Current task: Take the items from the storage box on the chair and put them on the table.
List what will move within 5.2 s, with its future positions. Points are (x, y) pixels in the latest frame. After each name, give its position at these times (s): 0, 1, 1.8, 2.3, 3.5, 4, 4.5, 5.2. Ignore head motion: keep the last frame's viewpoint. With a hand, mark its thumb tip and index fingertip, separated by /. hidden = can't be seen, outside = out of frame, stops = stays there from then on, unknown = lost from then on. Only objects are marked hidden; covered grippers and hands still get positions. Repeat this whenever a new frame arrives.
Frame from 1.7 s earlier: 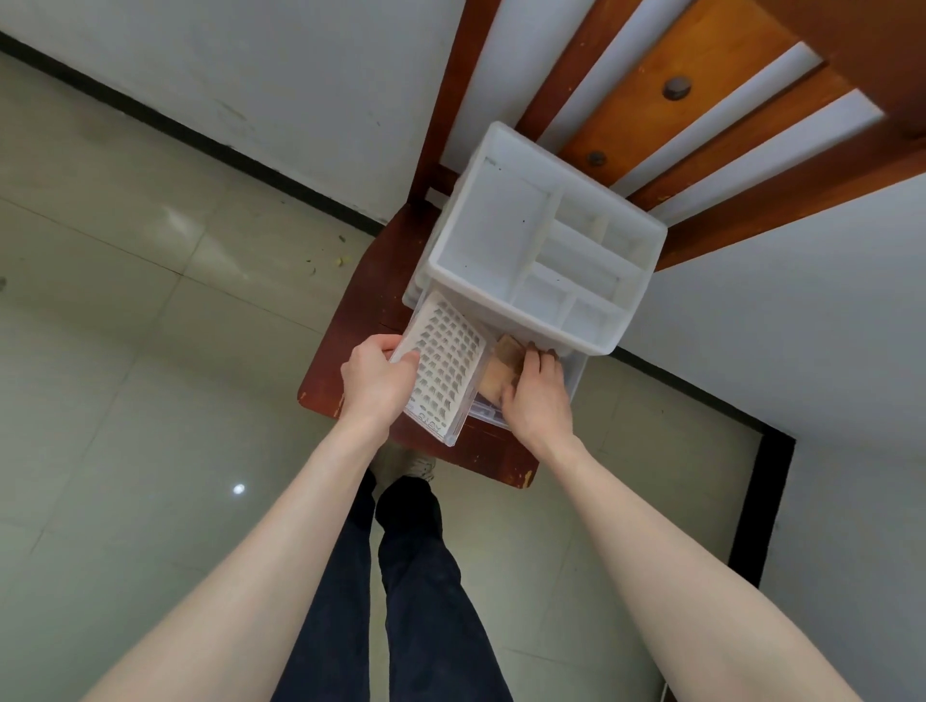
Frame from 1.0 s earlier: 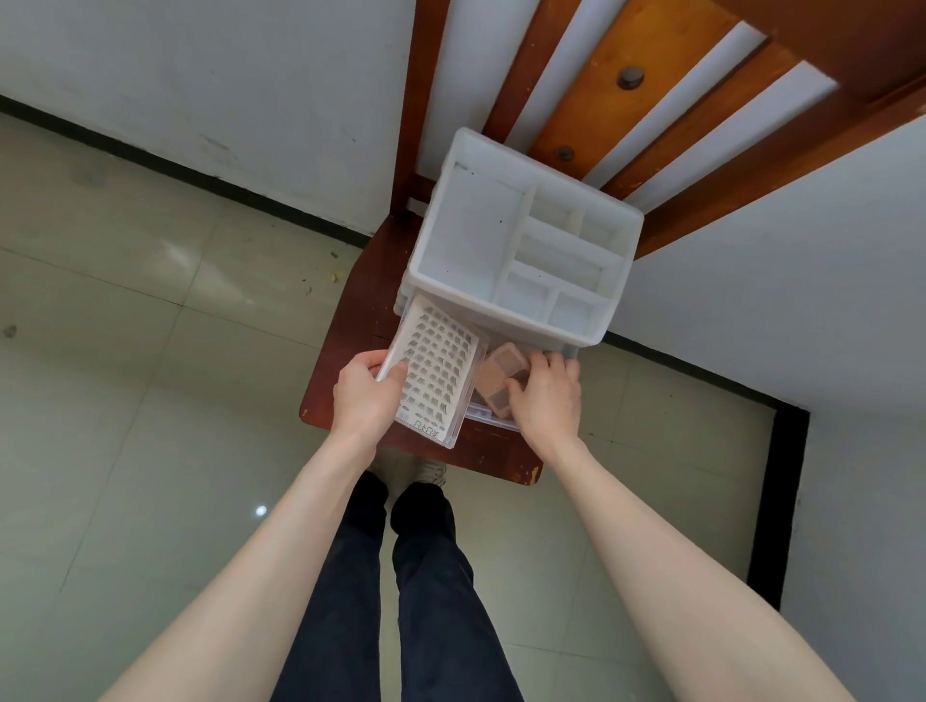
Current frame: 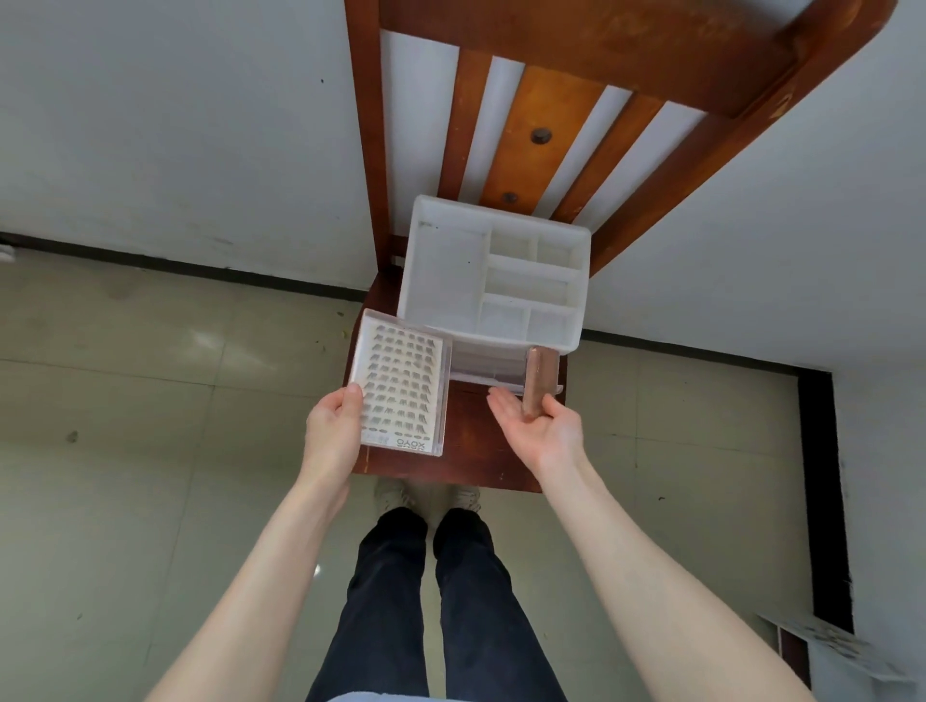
clear false eyelash case: (401, 384) (525, 388) outside outside hidden hidden hidden hidden
peach contour palette: (541, 382) (645, 437) outside hidden hidden hidden hidden hidden
left hand: (353, 383)/(370, 386) (472, 379)/(484, 381) outside outside unknown
right hand: (534, 398)/(501, 397) (648, 453)/(632, 435) outside unknown

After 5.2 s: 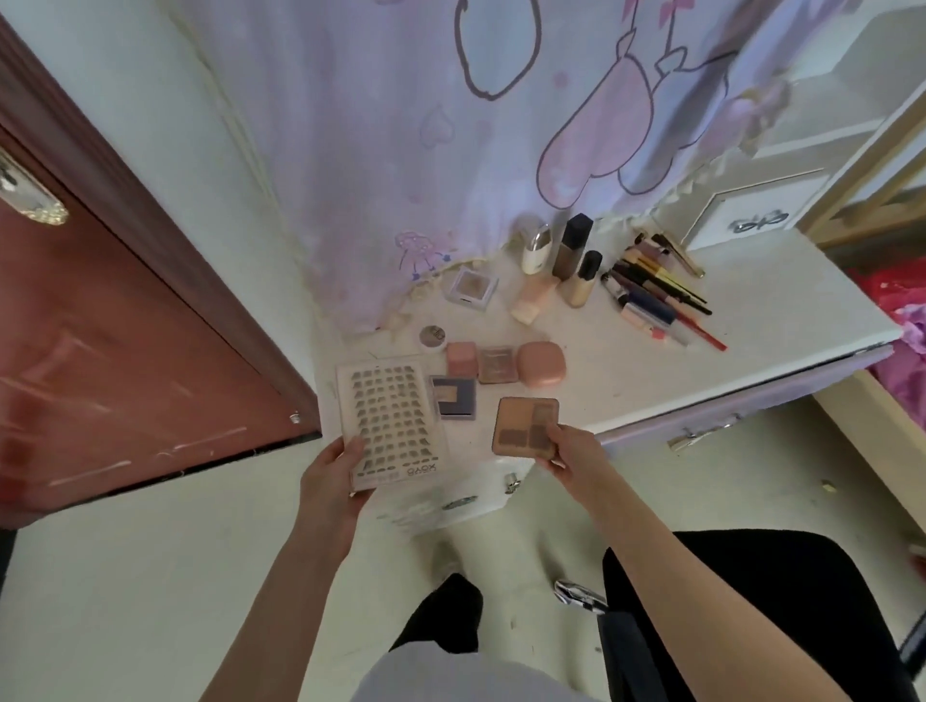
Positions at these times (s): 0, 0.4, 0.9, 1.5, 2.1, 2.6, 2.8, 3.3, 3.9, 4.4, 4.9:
clear false eyelash case: (391, 421) (423, 352) (541, 330) (762, 287) (764, 253) (775, 241) (775, 241) hidden hidden hidden hidden
peach contour palette: (525, 427) (505, 406) (513, 409) (513, 409) (513, 409) (513, 409) (513, 409) (513, 409) hidden hidden hidden
left hand: (361, 438)/(367, 428) (396, 367)/(402, 364) (507, 339)/(508, 339) (633, 364)/(611, 323) (626, 388)/(609, 322) (640, 353)/(621, 323) (632, 303)/(624, 277) (231, 358)/(188, 314) outside unknown
right hand: (547, 432)/(536, 435) (525, 409)/(521, 412) (589, 331)/(571, 344) (763, 319)/(758, 315) (767, 289)/(766, 278) (762, 258)/(760, 258) (705, 215)/(705, 203) (312, 264)/(290, 215) outside unknown

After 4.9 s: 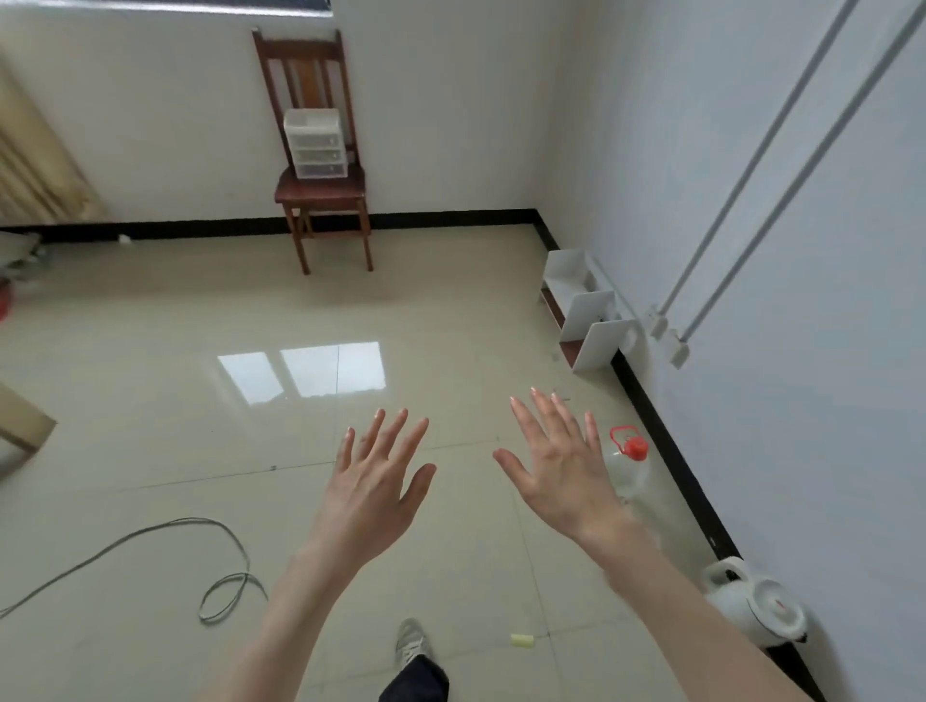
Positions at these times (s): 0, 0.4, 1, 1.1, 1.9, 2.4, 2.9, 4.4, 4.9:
left hand: (428, 460)/(422, 407) (342, 289)/(335, 256) (331, 159)/(321, 140) (325, 147)/(315, 128) (279, 93)/(271, 81) (295, 91)/(289, 85) (301, 130)/(297, 134) (301, 160)/(314, 169) (304, 161)/(313, 170)
right hand: (495, 445)/(512, 391) (396, 281)/(409, 249) (364, 149)/(368, 129) (357, 139)/(361, 120) (304, 87)/(309, 75) (313, 86)/(315, 78) (313, 116)/(314, 109) (315, 129)/(316, 122) (315, 128)/(314, 120)

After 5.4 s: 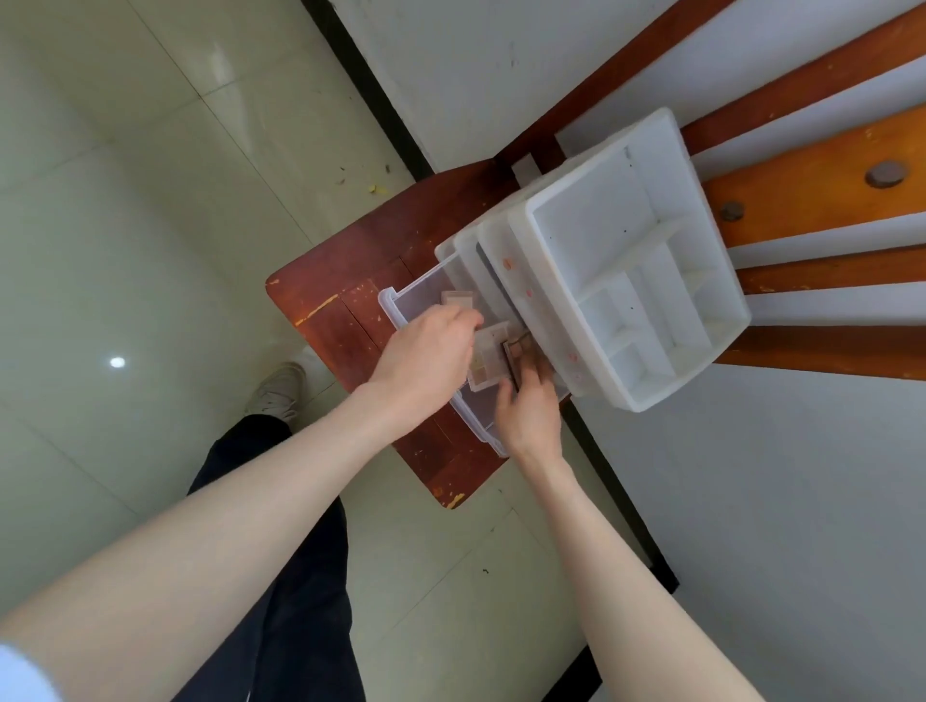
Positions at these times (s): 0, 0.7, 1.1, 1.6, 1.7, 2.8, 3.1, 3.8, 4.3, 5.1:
nine-pan eyeshadow palette: (519, 360) (510, 361) (523, 354) (519, 350) (522, 351) (528, 395) (552, 445) (592, 421) (644, 502) outside
clear pastel makeup palette: (489, 356) (489, 356) (489, 356) (474, 362) (474, 361) (429, 328) (422, 313) (486, 249) (540, 383) outside
small square pale compact: (459, 304) hidden hidden hidden hidden (410, 327) (386, 296) (439, 243) (473, 322) outside
clear plastic drawer: (472, 355) (472, 355) (472, 355) (472, 355) (472, 355) (479, 350) (481, 359) (524, 331) (558, 346) hidden
left hand: (469, 329)/(479, 314) (437, 343)/(469, 306) (446, 326)/(449, 315) (473, 326)/(461, 318) (481, 326)/(464, 313) (411, 321)/(399, 287) (388, 303)/(405, 300) (447, 251)/(478, 247) (488, 332)/(502, 332) outside
right hand: (504, 374)/(514, 344) (498, 373)/(521, 364) (505, 377)/(509, 378) (512, 389)/(493, 377) (512, 384)/(490, 373) (513, 424)/(499, 416) (519, 465)/(497, 450) (555, 429)/(544, 392) (641, 535)/(616, 500) outside

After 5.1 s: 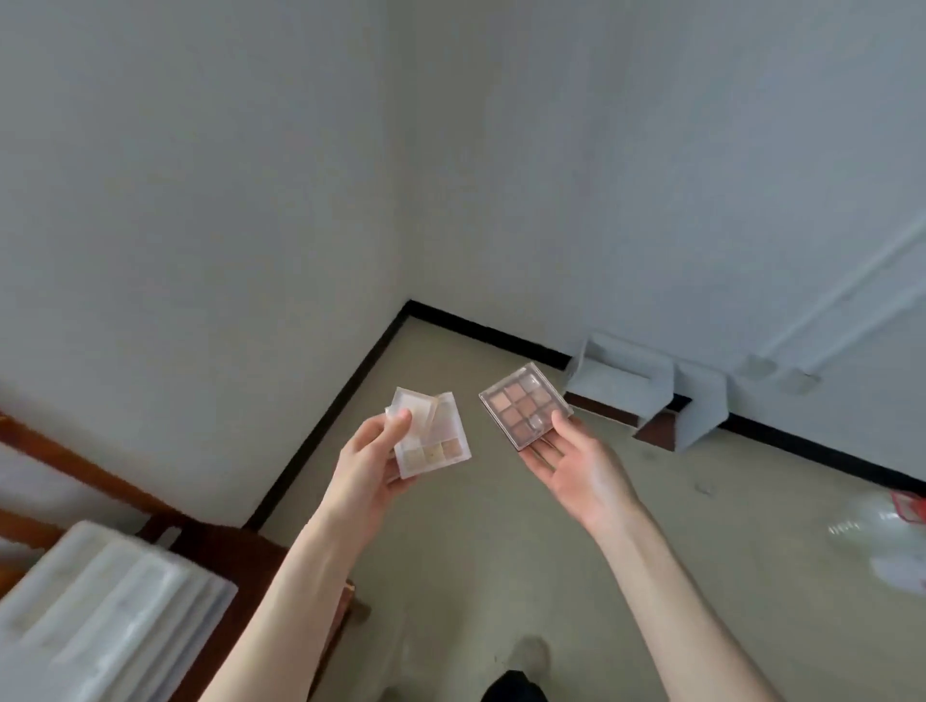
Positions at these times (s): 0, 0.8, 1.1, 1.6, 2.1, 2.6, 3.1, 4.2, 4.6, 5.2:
nine-pan eyeshadow palette: (525, 405) outside outside outside hidden hidden hidden hidden hidden hidden
clear pastel makeup palette: (431, 434) outside outside outside outside hidden hidden hidden hidden hidden
small square pale compact: (412, 414) outside outside outside hidden hidden hidden hidden hidden hidden
left hand: (408, 414)/(417, 421) outside outside outside unknown
right hand: (547, 412)/(538, 407) outside outside outside unknown

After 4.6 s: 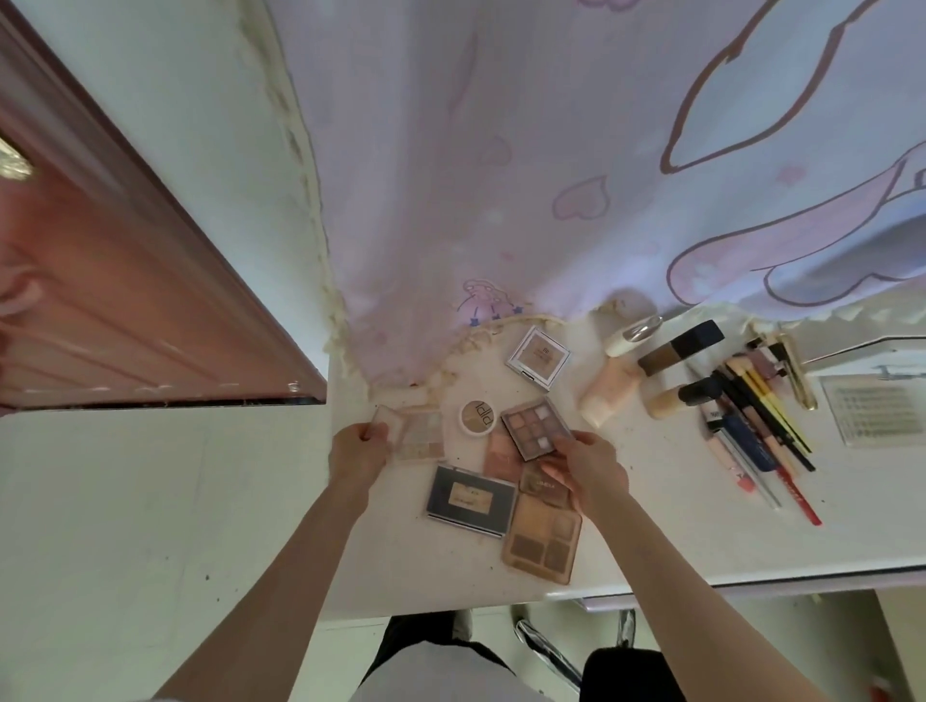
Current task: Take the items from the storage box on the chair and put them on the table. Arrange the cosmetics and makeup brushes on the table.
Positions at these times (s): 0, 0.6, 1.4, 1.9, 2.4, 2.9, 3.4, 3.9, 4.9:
clear false eyelash case: (880, 411) (880, 411) (880, 411) (880, 411) (880, 411) (880, 411) (869, 434) (918, 431) outside
nine-pan eyeshadow palette: (537, 428) (535, 470) stops
small square pale compact: (386, 427) (386, 502) (380, 497) (380, 497) hidden hidden hidden hidden hidden
left hand: (377, 423)/(388, 436) (379, 495)/(370, 482) (660, 440)/(642, 389) (842, 342)/(794, 294) (871, 375)/(847, 329) (863, 475)/(867, 432) (901, 488)/(903, 418) outside outside
right hand: (556, 439)/(560, 436) (553, 488)/(551, 492) (748, 456)/(774, 412) (825, 364)/(823, 321) (834, 390)/(827, 349) (871, 445)/(880, 412) outside outside outside

